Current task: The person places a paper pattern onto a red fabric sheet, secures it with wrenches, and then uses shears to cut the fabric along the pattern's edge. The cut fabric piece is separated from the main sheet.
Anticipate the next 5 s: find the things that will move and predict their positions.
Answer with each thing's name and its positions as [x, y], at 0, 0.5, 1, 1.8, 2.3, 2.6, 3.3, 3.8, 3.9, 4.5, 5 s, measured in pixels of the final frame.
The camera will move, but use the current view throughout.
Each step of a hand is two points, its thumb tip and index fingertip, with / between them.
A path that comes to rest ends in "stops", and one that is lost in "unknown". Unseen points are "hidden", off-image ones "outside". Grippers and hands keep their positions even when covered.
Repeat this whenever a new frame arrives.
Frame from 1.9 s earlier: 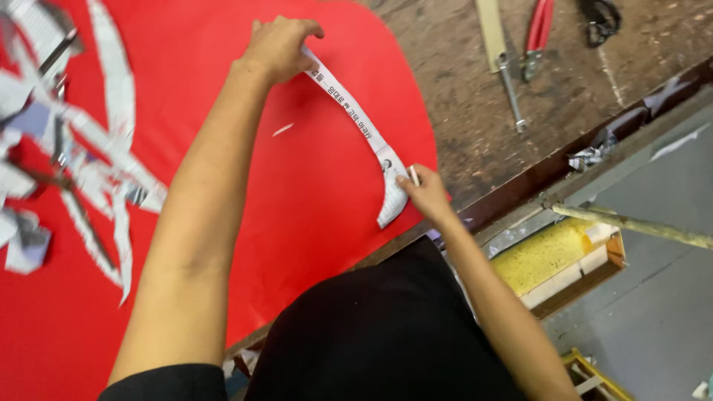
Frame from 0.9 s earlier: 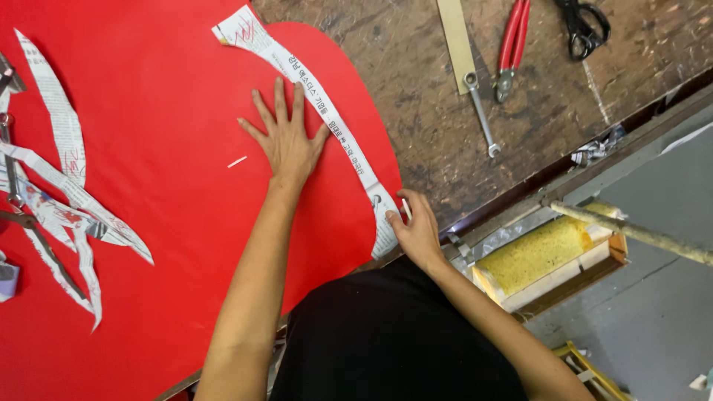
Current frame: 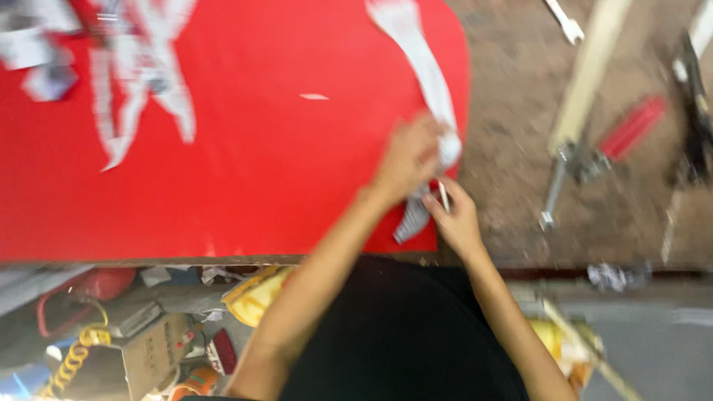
narrow curved newspaper pattern with bold lettering: [440, 111] [258, 139] [30, 118] [44, 137] stops
blade-shaped newspaper pattern with colorful print: hidden hidden hidden [205, 110] [281, 210] [374, 174] [443, 140] [436, 123] [436, 122] [434, 119] [427, 129]
white marking stick: [443, 197] [391, 169] [317, 170] [388, 199] [324, 239] [397, 233] [430, 210] [431, 215] [429, 215] [427, 219] [468, 225]
left hand: [434, 157]/[443, 124] [185, 144]/[187, 141] outside [203, 135]/[190, 86] [262, 190]/[295, 171] [359, 118]/[382, 105] [436, 155]/[456, 123] [434, 142]/[441, 94] [434, 141]/[441, 90] [435, 150]/[432, 76] [385, 140]/[382, 109]
right hand: [426, 196]/[433, 175] [374, 169]/[375, 150] [320, 169]/[315, 147] [372, 193]/[391, 172] [300, 249]/[302, 236] [376, 226]/[379, 225] [419, 205]/[428, 201] [424, 204]/[451, 185] [423, 207]/[452, 183] [418, 216]/[435, 194] [458, 220]/[473, 204]

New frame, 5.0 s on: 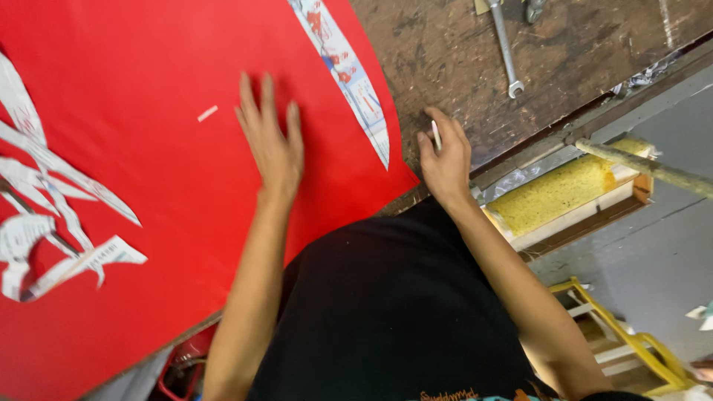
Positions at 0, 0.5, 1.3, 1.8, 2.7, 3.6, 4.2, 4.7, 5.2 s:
blade-shaped newspaper pattern with colorful print: [339, 56] [339, 56] [339, 56] [339, 56] [326, 59] [320, 44] [335, 45] [340, 50] [327, 35]
white marking stick: [436, 135] [453, 153] [346, 154] [480, 113] hidden hidden hidden hidden hidden
large red fabric sheet: [156, 167] [156, 167] [145, 178] [166, 178] stops
left hand: [297, 104]/[270, 74] [409, 176]/[398, 137] [295, 190]/[284, 165] [335, 167]/[349, 144] [369, 130]/[319, 68] [343, 74]/outside [341, 57]/outside [343, 56]/outside [347, 63]/outside
right hand: [422, 136]/[429, 110] [437, 157]/[446, 135] [349, 166]/[358, 150] [465, 117]/[475, 112] [385, 148]/[378, 110] [385, 145]/[379, 106] [386, 147]/[379, 108] [391, 129]/[386, 93] [383, 141]/[375, 102]

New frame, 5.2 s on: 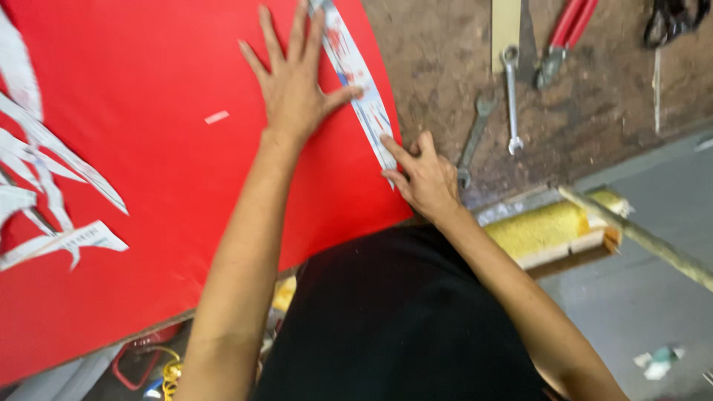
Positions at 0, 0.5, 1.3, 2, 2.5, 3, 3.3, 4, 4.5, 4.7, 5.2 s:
narrow curved newspaper pattern with bold lettering: [17, 255] [17, 255] [17, 255] [17, 255] [17, 255] [18, 237] [38, 244] outside stops
blade-shaped newspaper pattern with colorful print: [350, 67] [349, 64] [340, 88] [225, 169] [199, 188] stops
wide curved newspaper pattern with red scribbles: hidden hidden hidden hidden hidden outside outside outside [7, 179] [42, 186] [144, 197]
dark double open-end wrench: [476, 136] [476, 136] [474, 129] [435, 128] [232, 107] [128, 60] [137, 64] stops
white marking stick: hidden hidden [474, 154] [447, 137] [233, 108] [121, 59] [174, 185] [81, 144] [92, 171] [132, 190] [285, 206]
left hand: [365, 98]/[315, 12] [363, 102]/[316, 11] [356, 131]/[317, 46] [192, 174]/[177, 174] [123, 232]/[96, 228] outside [35, 230]/[11, 222] outside [104, 219]/[86, 208] [109, 225]/[96, 211] [49, 207]/[54, 195]
right hand: [386, 175]/[385, 139] [386, 175]/[385, 138] [460, 153]/[479, 149] [425, 145]/[437, 148] [222, 118]/[221, 116] [114, 74]/[114, 66] [172, 194]/[166, 175] [74, 151]/[79, 146] [83, 181]/[98, 180] [124, 210]/[135, 203] [270, 223]/[278, 212]

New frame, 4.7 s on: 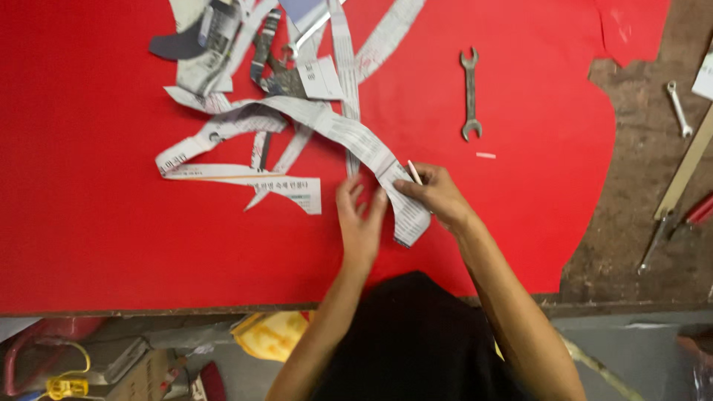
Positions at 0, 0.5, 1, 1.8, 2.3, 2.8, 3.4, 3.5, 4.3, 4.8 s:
wide curved newspaper pattern with red scribbles: [340, 130] [406, 183] [452, 182] [570, 176] [586, 180] [578, 169] [574, 164] [567, 172] [564, 186] [568, 168]
white marking stick: [414, 174] [492, 244] [499, 258] [543, 263] [585, 243] [582, 212] [578, 197] [578, 206] [565, 285] hidden
left hand: [381, 191]/[360, 173] [329, 148]/[328, 140] [387, 126]/[377, 114] [585, 97]/[611, 54] [580, 91]/[590, 56] [575, 66]/[567, 62] [571, 144]/[587, 109] [561, 168]/[573, 130] [555, 205]/[573, 164] [560, 192]/[566, 145]
right hand: [395, 185]/[393, 183] [473, 252]/[470, 246] [485, 260]/[482, 254] [536, 254]/[531, 255] [575, 234]/[587, 229] [572, 207]/[582, 204] [569, 193]/[580, 192] [568, 203]/[580, 200] [550, 281]/[569, 265] [541, 284]/[553, 264]

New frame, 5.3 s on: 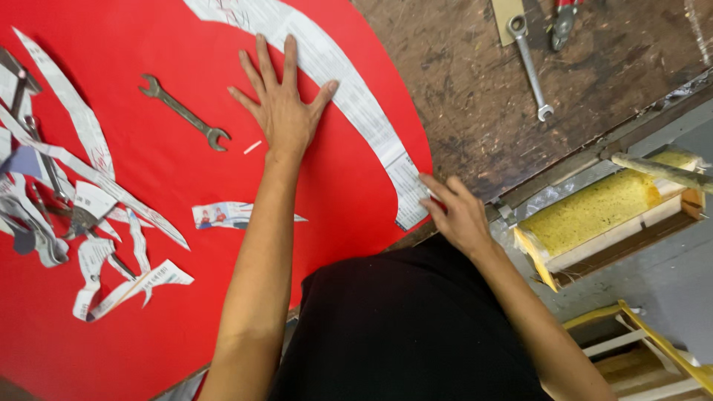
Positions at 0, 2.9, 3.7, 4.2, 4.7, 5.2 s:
wide curved newspaper pattern with red scribbles: [344, 85] [325, 68] stops
small shiny combination wrench: hidden hidden outside outside outside [245, 13]
white marking stick: hidden [468, 147] outside outside [422, 100] [533, 76]
left hand: [340, 86]/[289, 37] [307, 57]/[255, 26] [290, 42]/outside [287, 39]/outside [304, 68]/[256, 42] [389, 172]/[365, 133]
right hand: [422, 202]/[422, 173] [453, 146]/[455, 146] outside outside [408, 102]/[412, 95] [518, 72]/[527, 71]

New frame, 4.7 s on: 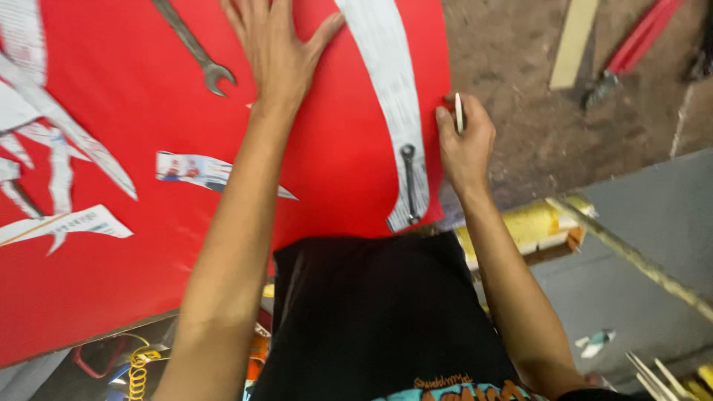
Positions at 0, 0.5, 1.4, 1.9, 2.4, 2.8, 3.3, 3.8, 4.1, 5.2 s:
dark double open-end wrench: [187, 39] [187, 39] [187, 39] [187, 39] [187, 39] [187, 39] [187, 39] [187, 39] [190, 28] [380, 52]
red-handled pliers: [633, 50] [633, 50] [589, 98] [393, 67] [387, 61] [395, 45] [503, 21] [504, 27] stops
white marking stick: [458, 114] [555, 124] [596, 115] [415, 90] [436, 84] [410, 65] [497, 68] [461, 102] [461, 106] [458, 109]
left hand: [352, 34]/outside [399, 173]/[389, 127] [399, 187]/[396, 126] [400, 185]/[394, 123] [400, 186]/[391, 123] [400, 185]/[386, 121] [380, 155]/[365, 113] [193, 55]/[152, 48] [221, 45]/[172, 33] [382, 72]/[371, 67]
right hand: [443, 111]/[449, 104] [544, 116]/[551, 118] [564, 115]/[569, 112] [402, 108]/[418, 77] [415, 83]/[426, 67] [399, 79]/[429, 59] [481, 65]/[494, 63] [454, 97]/[461, 89] [456, 100]/[463, 90] [456, 109]/[461, 93]

